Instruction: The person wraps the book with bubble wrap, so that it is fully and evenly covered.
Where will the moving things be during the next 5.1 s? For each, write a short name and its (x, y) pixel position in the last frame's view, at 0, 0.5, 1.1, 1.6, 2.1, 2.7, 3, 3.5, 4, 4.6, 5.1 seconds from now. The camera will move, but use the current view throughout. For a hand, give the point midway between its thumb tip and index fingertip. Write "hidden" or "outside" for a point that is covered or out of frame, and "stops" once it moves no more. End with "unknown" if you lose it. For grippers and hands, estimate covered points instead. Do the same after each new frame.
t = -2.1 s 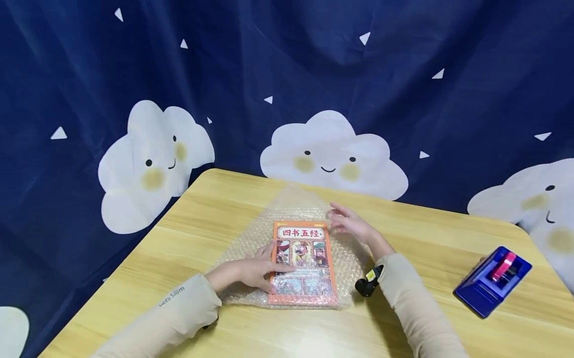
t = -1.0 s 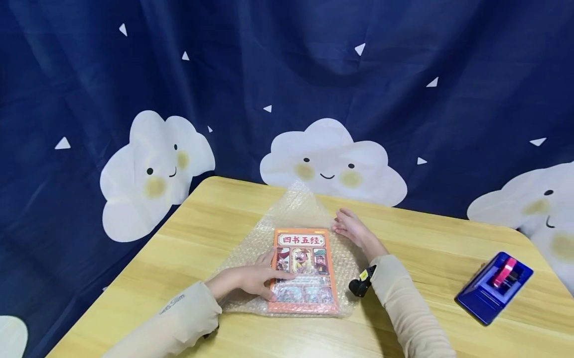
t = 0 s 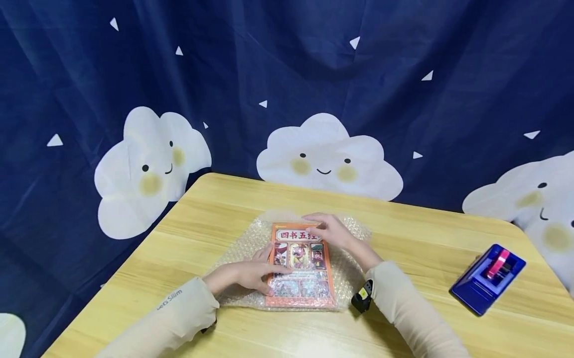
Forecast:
right hand: (303, 226) (310, 248) (304, 260) (303, 263) (306, 264) (325, 252) (342, 251) (356, 250) (365, 246) (360, 248) (332, 241)

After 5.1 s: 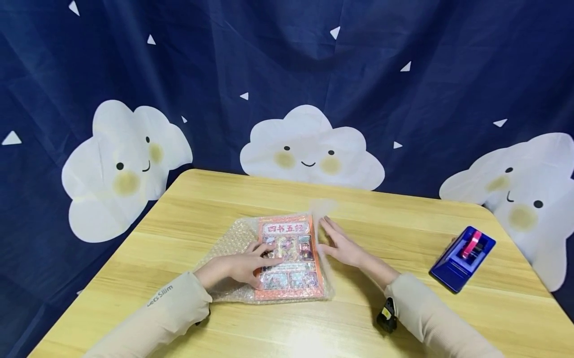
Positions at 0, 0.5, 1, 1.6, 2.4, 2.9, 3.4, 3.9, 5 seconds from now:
right hand: (318, 233) (298, 242) (291, 234) (289, 232) unknown

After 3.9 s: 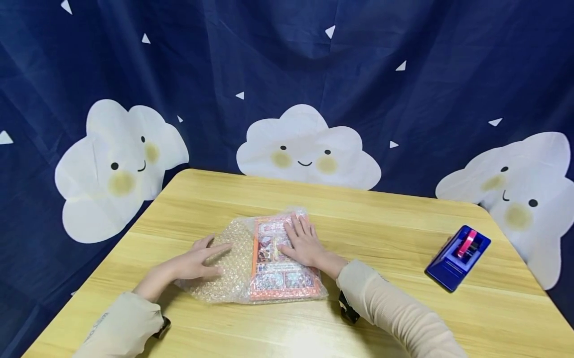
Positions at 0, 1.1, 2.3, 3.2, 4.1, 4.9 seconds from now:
clear bubble wrap sheet: (264, 259) (266, 258) (284, 257) stops
left hand: (225, 259) (218, 229) (262, 230) (282, 237) (291, 245) (294, 256)

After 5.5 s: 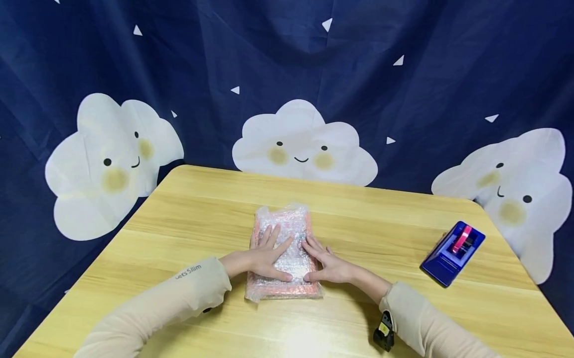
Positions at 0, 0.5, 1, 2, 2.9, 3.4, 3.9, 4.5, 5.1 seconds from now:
right hand: (301, 260) (304, 260) (337, 261) (434, 257) (466, 259) stops

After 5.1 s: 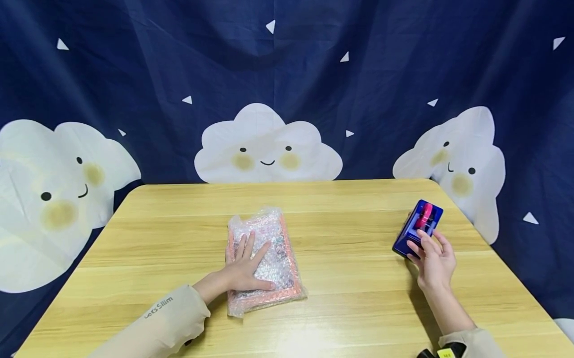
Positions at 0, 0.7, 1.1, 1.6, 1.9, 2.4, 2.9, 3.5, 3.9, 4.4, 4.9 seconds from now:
right hand: (428, 233) (425, 235) (430, 243) (423, 238) (419, 237) stops

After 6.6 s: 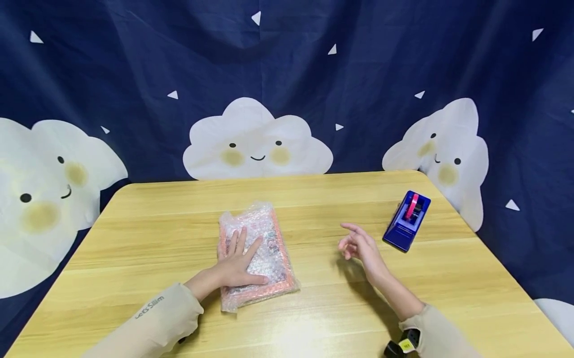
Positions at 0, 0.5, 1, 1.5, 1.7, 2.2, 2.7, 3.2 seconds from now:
piece of clear tape: (344, 234) (304, 239) (283, 242) (273, 243) stops
right hand: (344, 230) (303, 237) (282, 242) (272, 242) (271, 242) (266, 241) (266, 245) (267, 249)

